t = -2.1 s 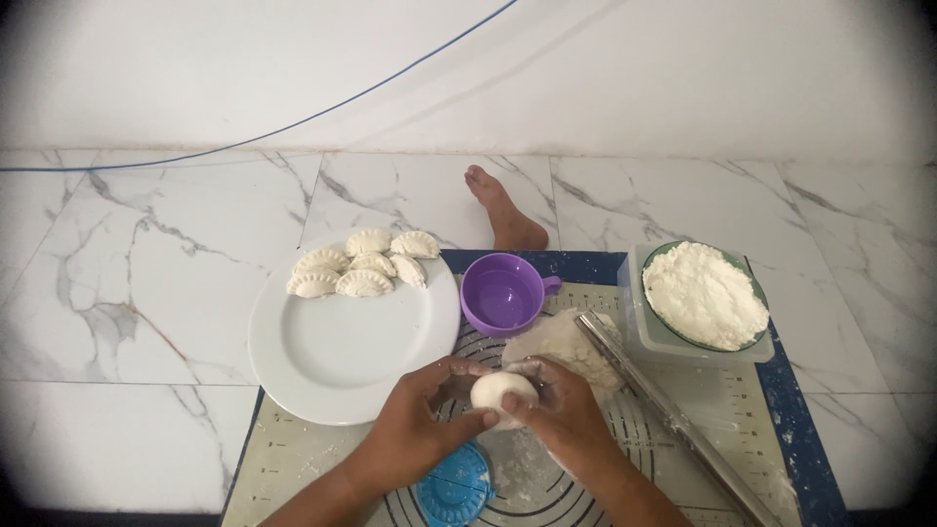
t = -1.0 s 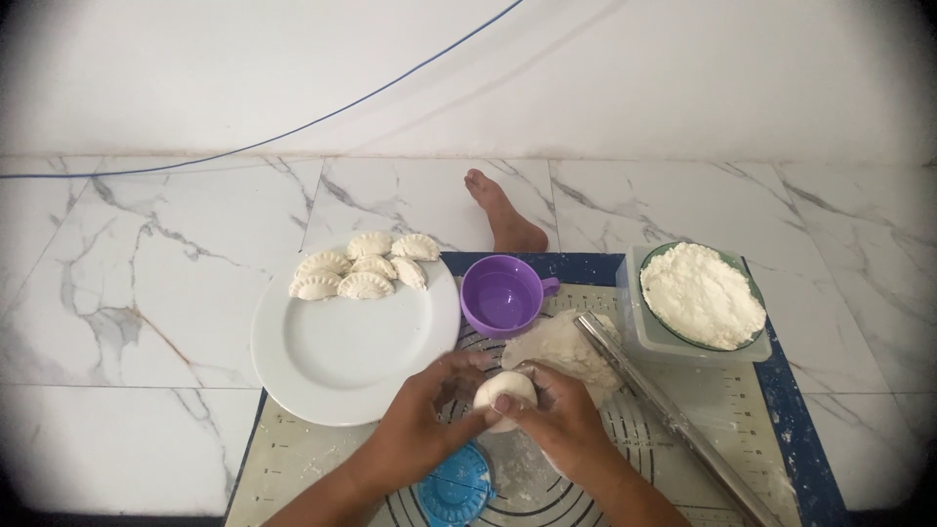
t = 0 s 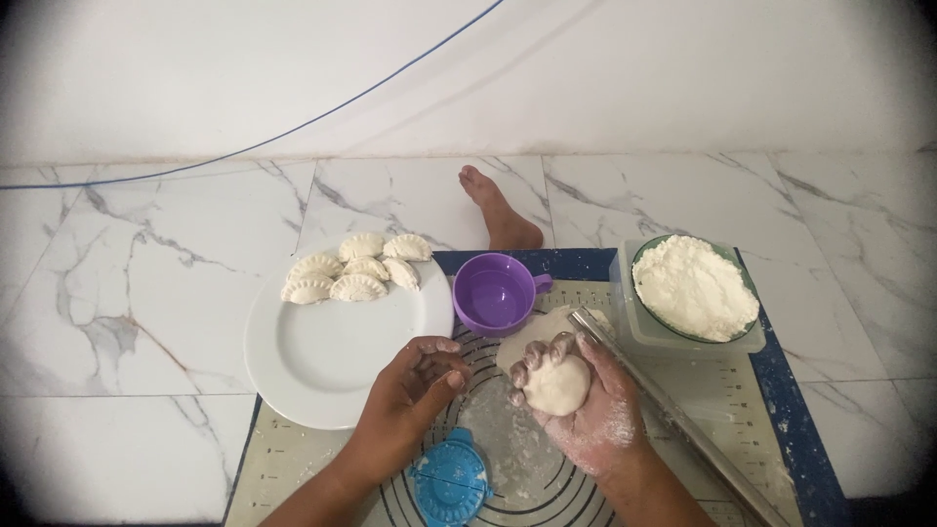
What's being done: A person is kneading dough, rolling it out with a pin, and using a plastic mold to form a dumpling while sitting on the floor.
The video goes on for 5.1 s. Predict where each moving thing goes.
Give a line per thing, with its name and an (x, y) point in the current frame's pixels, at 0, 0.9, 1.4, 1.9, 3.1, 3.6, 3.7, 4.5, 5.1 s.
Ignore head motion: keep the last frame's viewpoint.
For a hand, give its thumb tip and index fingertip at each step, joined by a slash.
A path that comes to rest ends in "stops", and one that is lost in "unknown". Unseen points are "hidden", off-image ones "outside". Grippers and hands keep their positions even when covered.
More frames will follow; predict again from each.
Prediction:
small round piece of dough: (556, 385) (538, 382) (494, 398) (481, 379) (480, 378) (488, 392) (487, 393) (538, 446) (546, 442)
blue plastic dumpling mold: (449, 480) (449, 480) (449, 480) (449, 480) (449, 480) (449, 480) (449, 480) (456, 505) (415, 487)
left hand: (459, 378)/(460, 353) (458, 383)/(465, 357) (480, 411)/(493, 380) (458, 381)/(479, 366) (469, 397)/(470, 359) (480, 412)/(471, 365) (479, 414)/(470, 366) (490, 454)/(497, 410) (421, 521)/(436, 453)
right hand: (583, 339)/(563, 359) (562, 382)/(545, 346) (493, 433)/(488, 358) (481, 419)/(493, 345) (482, 420)/(500, 346) (501, 396)/(498, 381) (501, 397)/(493, 381) (555, 449)/(556, 412) (675, 441)/(692, 405)

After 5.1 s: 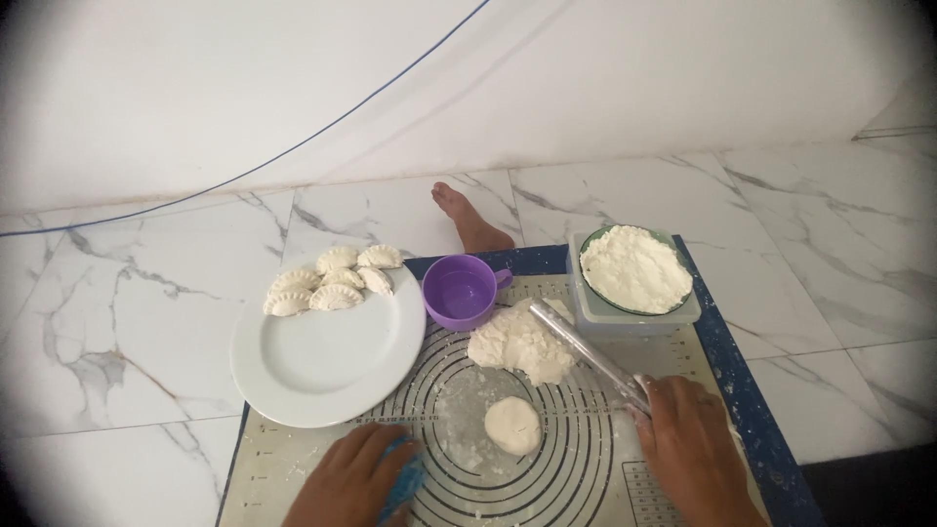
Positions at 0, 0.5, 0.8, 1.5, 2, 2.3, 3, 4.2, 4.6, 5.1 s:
small round piece of dough: (512, 426) (512, 426) (512, 426) (512, 426) (512, 426) (512, 426) (512, 426) (526, 440) (516, 423) (529, 439)
metal rolling pin: (627, 388) (605, 400) (597, 416) (637, 392) (624, 420) (622, 421) (592, 386) (578, 420) (578, 450) (586, 487)
blue plastic dumpling mold: (398, 477) (347, 464) (330, 459) stops
left hand: (405, 509)/(416, 444) (357, 511)/(366, 456) (455, 465)/(443, 379) (552, 361)/(554, 367) (546, 312)/(552, 314) (530, 320)/(543, 302) (532, 353)/(528, 338) (530, 461)/(531, 400) (528, 491)/(533, 431) (520, 439)/(520, 405)
right hand: (635, 416)/(647, 381) (650, 433)/(634, 410) (646, 437)/(616, 422) (670, 428)/(644, 419) (664, 449)/(644, 431) (661, 453)/(642, 431) (624, 421)/(600, 389) (579, 470)/(586, 405) (600, 483)/(590, 448) (597, 501)/(590, 491)

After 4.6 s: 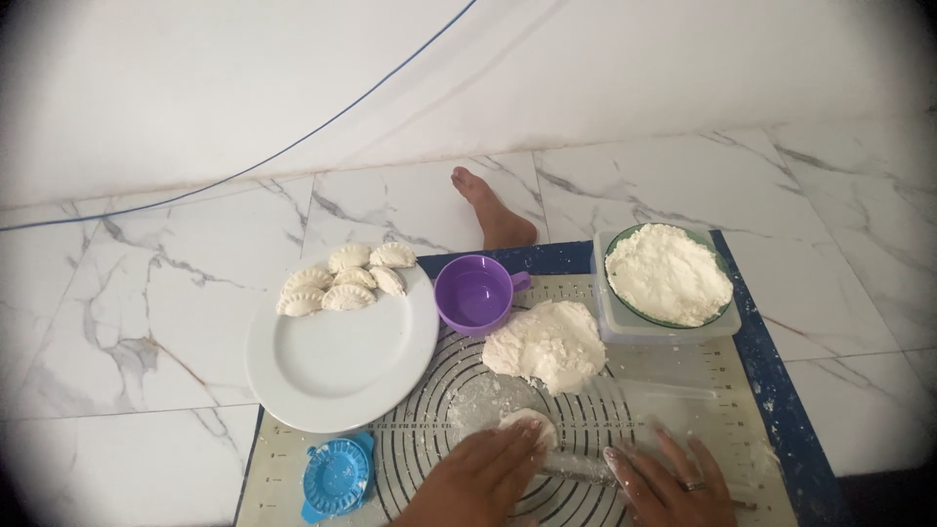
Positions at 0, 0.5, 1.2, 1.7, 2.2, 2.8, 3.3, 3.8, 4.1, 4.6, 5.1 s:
small round piece of dough: (530, 430) (540, 454) (501, 473) (502, 441) (510, 464) (516, 454) (513, 470) (527, 482) (507, 445) (508, 444) (508, 431)
metal rolling pin: (594, 470) (601, 503) (565, 450) (558, 424) (557, 447) (565, 484) (582, 515) outside (612, 522) (560, 413) (559, 419)
left hand: (538, 512)/(545, 446) (531, 453)/(532, 415) (489, 450)/(488, 421) (520, 470)/(513, 373) (498, 452)/(514, 406) (495, 512)/(509, 471) (497, 459)/(497, 414) (511, 488)/(514, 463) (436, 454)/(472, 431) (519, 451)/(523, 368) (520, 459)/(518, 372)
right hand: (622, 492)/(611, 456) (617, 513)/(609, 503) (616, 486)/(591, 441) (583, 459)/(577, 402) (560, 488)/(568, 405) (587, 489)/(570, 461) (585, 526)/(581, 512) outside (616, 524)/(630, 513) (582, 440)/(563, 400) (548, 456)/(557, 382)

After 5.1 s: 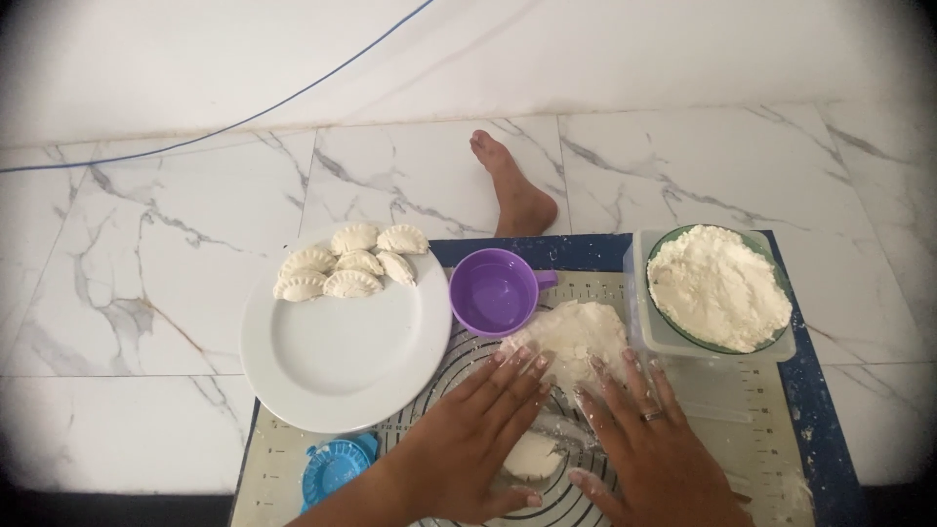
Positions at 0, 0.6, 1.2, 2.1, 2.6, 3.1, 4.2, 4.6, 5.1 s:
small round piece of dough: (531, 454) (539, 439) (534, 470) (534, 510) (515, 505) (531, 480) (515, 498) (531, 493) (531, 485)
metal rolling pin: (586, 439) (581, 466) (598, 494) outside (580, 464) (572, 459) outside outside outside
left hand: (547, 492)/(544, 389) (512, 501)/(533, 448) (519, 503)/(515, 441) outside/(520, 521) (528, 472)/(520, 414) (527, 475)/(530, 398) outside/(521, 516) (516, 476)/(511, 434) (529, 477)/(511, 437)
right hand: (568, 471)/(581, 392) (558, 523)/(568, 443) outside/(569, 500) outside (597, 483)/(580, 440) (562, 482)/(576, 404) outside/(574, 504) outside outside

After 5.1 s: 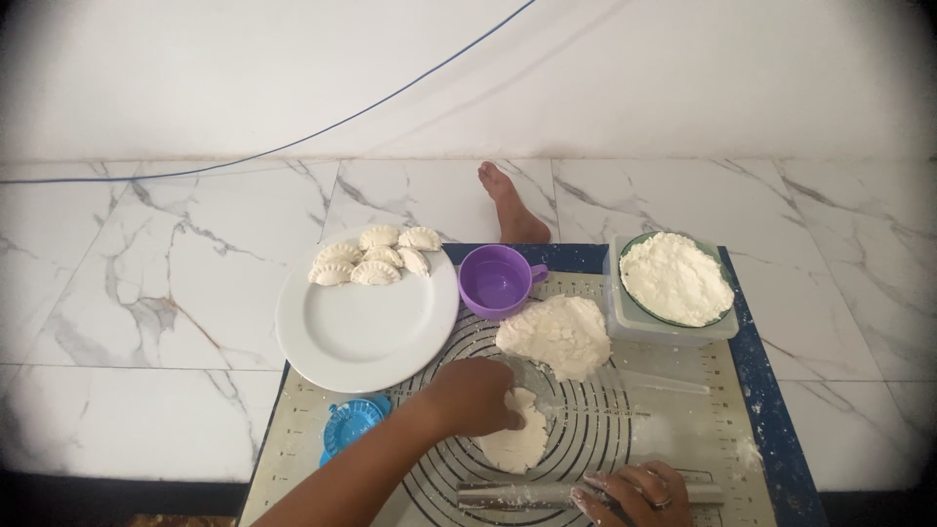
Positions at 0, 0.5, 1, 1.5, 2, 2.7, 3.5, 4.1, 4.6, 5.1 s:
small round piece of dough: (517, 435) (527, 438) (519, 418) (519, 418) (526, 397) (533, 409) (531, 425) (537, 431) (517, 430) (505, 417)
metal rolling pin: (586, 496) (585, 491) (589, 496) (569, 391) (563, 384) (574, 439) (576, 483) (570, 493) (568, 499) (553, 395)
left hand: (516, 424)/(501, 397) (523, 448)/(523, 406) (445, 414)/(488, 399) (530, 401)/(526, 352) (537, 394)/(537, 333) (534, 489)/(535, 416) (521, 399)/(515, 384) (529, 426)/(521, 407) (491, 448)/(490, 428) (522, 397)/(525, 345)
right hand: (584, 502)/(577, 493) (585, 498)/(576, 487) (594, 511)/(580, 488) (587, 416)/(571, 381) (554, 431)/(553, 365) (569, 464)/(550, 436) (571, 495)/(584, 470) (578, 491)/(582, 481) (586, 510)/(577, 482) (562, 424)/(559, 377)

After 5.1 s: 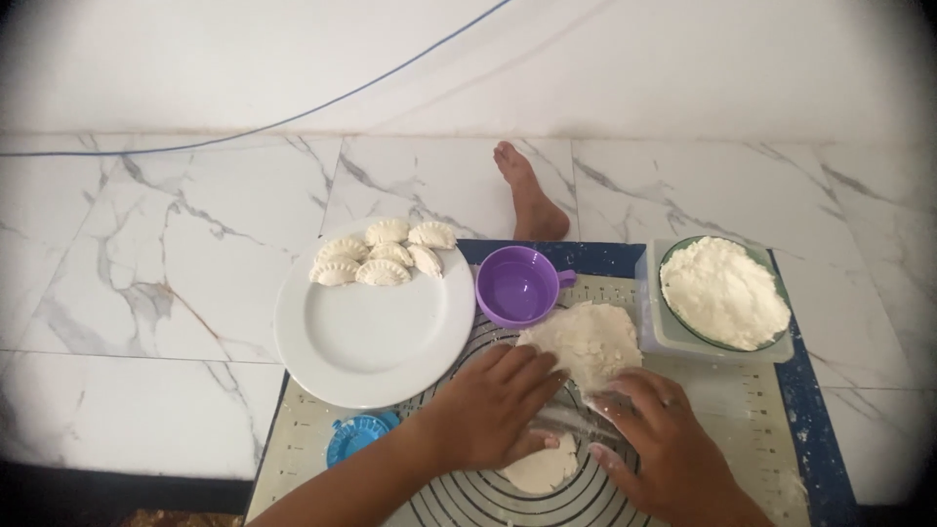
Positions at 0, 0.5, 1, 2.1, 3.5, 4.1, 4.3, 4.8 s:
small round piece of dough: (539, 461) (559, 472) (539, 453) (538, 455) (522, 468) (529, 475) (530, 464) (534, 457)
metal rolling pin: (589, 426) (584, 457) (587, 500) (578, 428) (557, 513) (572, 434) (573, 422) (562, 442)
left hand: (557, 436)/(558, 371) (562, 491)/(563, 421) outside/(546, 514) (542, 453)/(548, 368) outside/(482, 506) (523, 459)/(534, 391) (527, 435)/(541, 368) (521, 455)/(528, 389)
right hand: (595, 453)/(593, 401) (598, 469)/(588, 430) outside/(585, 504) (567, 460)/(580, 380) outside/(574, 501) (597, 461)/(575, 420) (588, 446)/(578, 401) (542, 487)/(570, 401)

